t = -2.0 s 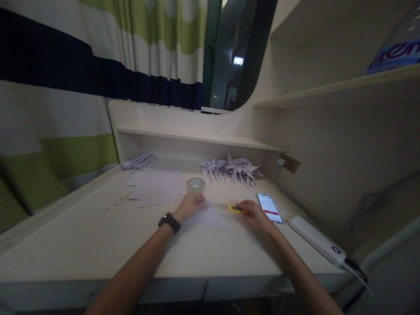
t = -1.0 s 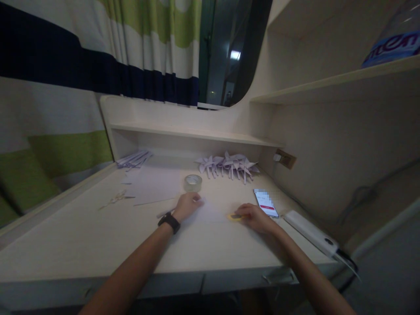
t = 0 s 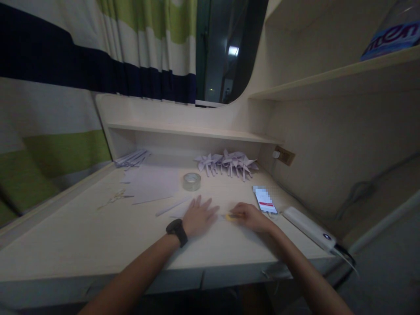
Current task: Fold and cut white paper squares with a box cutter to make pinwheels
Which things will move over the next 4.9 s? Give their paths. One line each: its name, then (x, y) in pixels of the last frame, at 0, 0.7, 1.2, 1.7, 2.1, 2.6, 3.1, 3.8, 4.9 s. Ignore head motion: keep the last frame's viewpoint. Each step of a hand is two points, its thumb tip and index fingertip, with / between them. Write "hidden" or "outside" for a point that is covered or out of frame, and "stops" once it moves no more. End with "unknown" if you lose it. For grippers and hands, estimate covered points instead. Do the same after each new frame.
yellow box cutter: (234, 216) (233, 220) (238, 222) (237, 221) (238, 221) (238, 222) (237, 221) (241, 225) (236, 216)
folded white paper square: (209, 213) (207, 214) (207, 214) (207, 215) (209, 215) (210, 217) (210, 218) (209, 218) (194, 208)
left hand: (217, 217)/(220, 208) (220, 221)/(219, 208) (220, 221)/(219, 207) (220, 221)/(219, 207) (210, 213)/(209, 201) (210, 214)/(207, 202) (209, 214)/(207, 202) (200, 225)/(198, 226) (189, 205)/(191, 208)
right hand: (235, 221)/(230, 217) (229, 224)/(229, 225) (226, 222)/(223, 220) (226, 222)/(224, 222) (226, 221)/(223, 221) (226, 221)/(223, 220) (227, 224)/(223, 223) (235, 230)/(232, 231) (229, 215)/(225, 209)

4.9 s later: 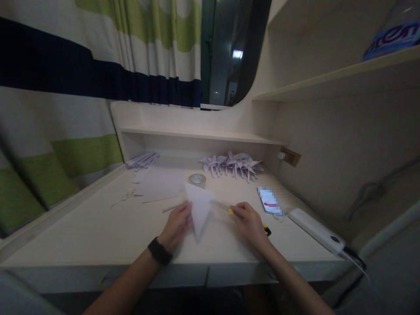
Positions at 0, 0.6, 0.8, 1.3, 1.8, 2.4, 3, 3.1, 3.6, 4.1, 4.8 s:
yellow box cutter: (240, 216) (238, 215) (238, 212) (237, 213) (238, 216) (238, 219) (241, 223) (241, 223) (238, 222) (239, 222) (253, 218)
folded white paper square: (199, 207) (206, 210) (208, 212) (215, 215) (216, 217) (216, 219) (217, 219) (217, 219) (218, 219) (216, 217) (208, 202)
left hand: (194, 204)/(197, 207) (203, 211)/(208, 215) (213, 232)/(212, 236) (219, 223)/(221, 209) (218, 220)/(215, 207) (219, 221)/(215, 207) (217, 219)/(215, 207) (215, 218)/(215, 207) (214, 218)/(215, 207) (208, 223)/(206, 223) (201, 198)/(204, 200)
right hand: (233, 215)/(229, 209) (230, 212)/(226, 210) (230, 212)/(226, 210) (228, 216)/(225, 214) (233, 220)/(229, 219) (236, 224)/(231, 222) (234, 224)/(231, 222) (234, 224)/(231, 223) (235, 227)/(230, 228) (236, 228)/(233, 228) (233, 212)/(229, 205)

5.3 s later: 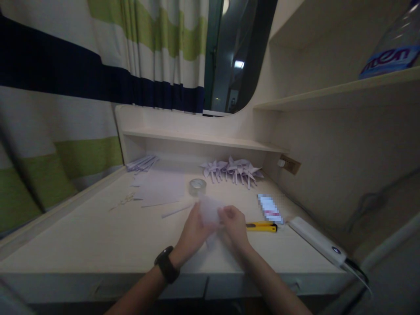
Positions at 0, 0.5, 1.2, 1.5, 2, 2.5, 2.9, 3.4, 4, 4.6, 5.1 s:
folded white paper square: (209, 213) (213, 215) (210, 230) (209, 228) (210, 227) (205, 233) (200, 236) (201, 234) (203, 237) (201, 237) (205, 235)
right hand: (220, 209)/(222, 211) (215, 215)/(220, 205) (224, 218)/(227, 219) (228, 221)/(232, 211) (240, 234)/(231, 222) (225, 232)/(227, 240) (218, 254)/(210, 241) (207, 277)/(202, 245) (223, 274)/(217, 246) (235, 271)/(230, 246) (235, 271)/(230, 246)

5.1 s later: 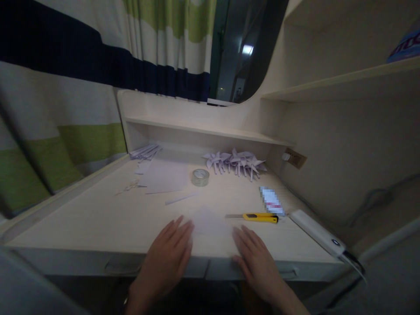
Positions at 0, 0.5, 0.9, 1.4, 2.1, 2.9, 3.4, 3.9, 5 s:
yellow box cutter: (253, 217) (253, 217) (252, 216) (246, 226) (247, 231) (241, 231) (239, 232) stops
folded white paper square: (207, 222) (211, 222) (213, 220) (216, 221) (218, 224) (216, 226) (214, 226) (212, 225) (209, 226)
left hand: (188, 248)/(194, 230) (202, 244)/(207, 228) (211, 244)/(218, 215) (216, 240)/(215, 220) (218, 233)/(215, 221) (217, 216)/(217, 216) (215, 214)/(214, 216) (214, 214)/(213, 215) (214, 226)/(211, 211)
right hand: (236, 257)/(231, 234) (251, 237)/(245, 223) (254, 220)/(248, 212) (249, 229)/(243, 223) (249, 235)/(243, 226) (240, 235)/(236, 228) (239, 236)/(234, 230) (235, 232)/(229, 230) (233, 233)/(229, 231)

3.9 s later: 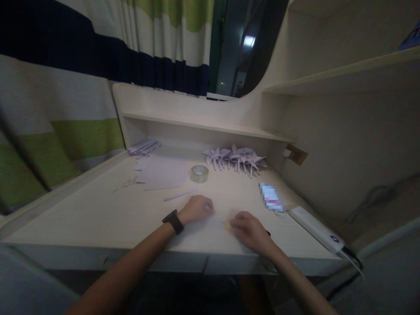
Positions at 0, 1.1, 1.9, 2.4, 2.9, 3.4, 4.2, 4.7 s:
yellow box cutter: (237, 227) (236, 228) (235, 226) (235, 226) (253, 229) (254, 227) (246, 217) (238, 219)
folded white paper square: (211, 221) (207, 222) (208, 221) (208, 222) (210, 219) (207, 220) (194, 204) (200, 211)
left hand: (213, 211)/(212, 211) (212, 222)/(210, 207) (211, 221)/(209, 207) (212, 220)/(209, 207) (212, 220)/(209, 205) (194, 228)/(197, 230) (189, 203)/(192, 207) (197, 211)/(198, 219)
right hand: (233, 228)/(228, 226) (231, 229)/(227, 227) (231, 227)/(226, 227) (232, 228)/(226, 226) (249, 233)/(244, 230) (251, 230)/(244, 226) (243, 219)/(238, 213) (234, 220)/(228, 216)

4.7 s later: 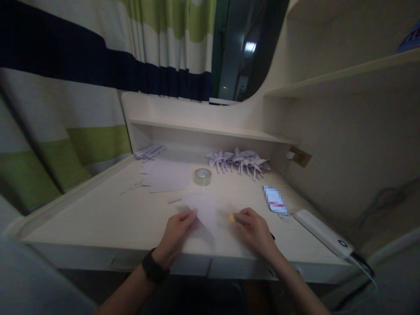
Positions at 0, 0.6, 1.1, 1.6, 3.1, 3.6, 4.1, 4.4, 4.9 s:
yellow box cutter: (241, 221) (237, 219) (236, 221) (235, 219) (240, 227) (239, 227) (250, 228) (250, 211) (251, 206)
folded white paper square: (203, 213) (203, 220) (203, 220) (203, 220) (214, 222) (213, 224) (213, 222) (210, 222) (209, 219)
right hand: (237, 222)/(232, 218) (231, 222)/(227, 219) (231, 222)/(228, 218) (231, 222)/(227, 218) (234, 229)/(229, 225) (231, 229)/(227, 226) (246, 232)/(242, 230) (246, 212)/(247, 215) (246, 206)/(247, 207)

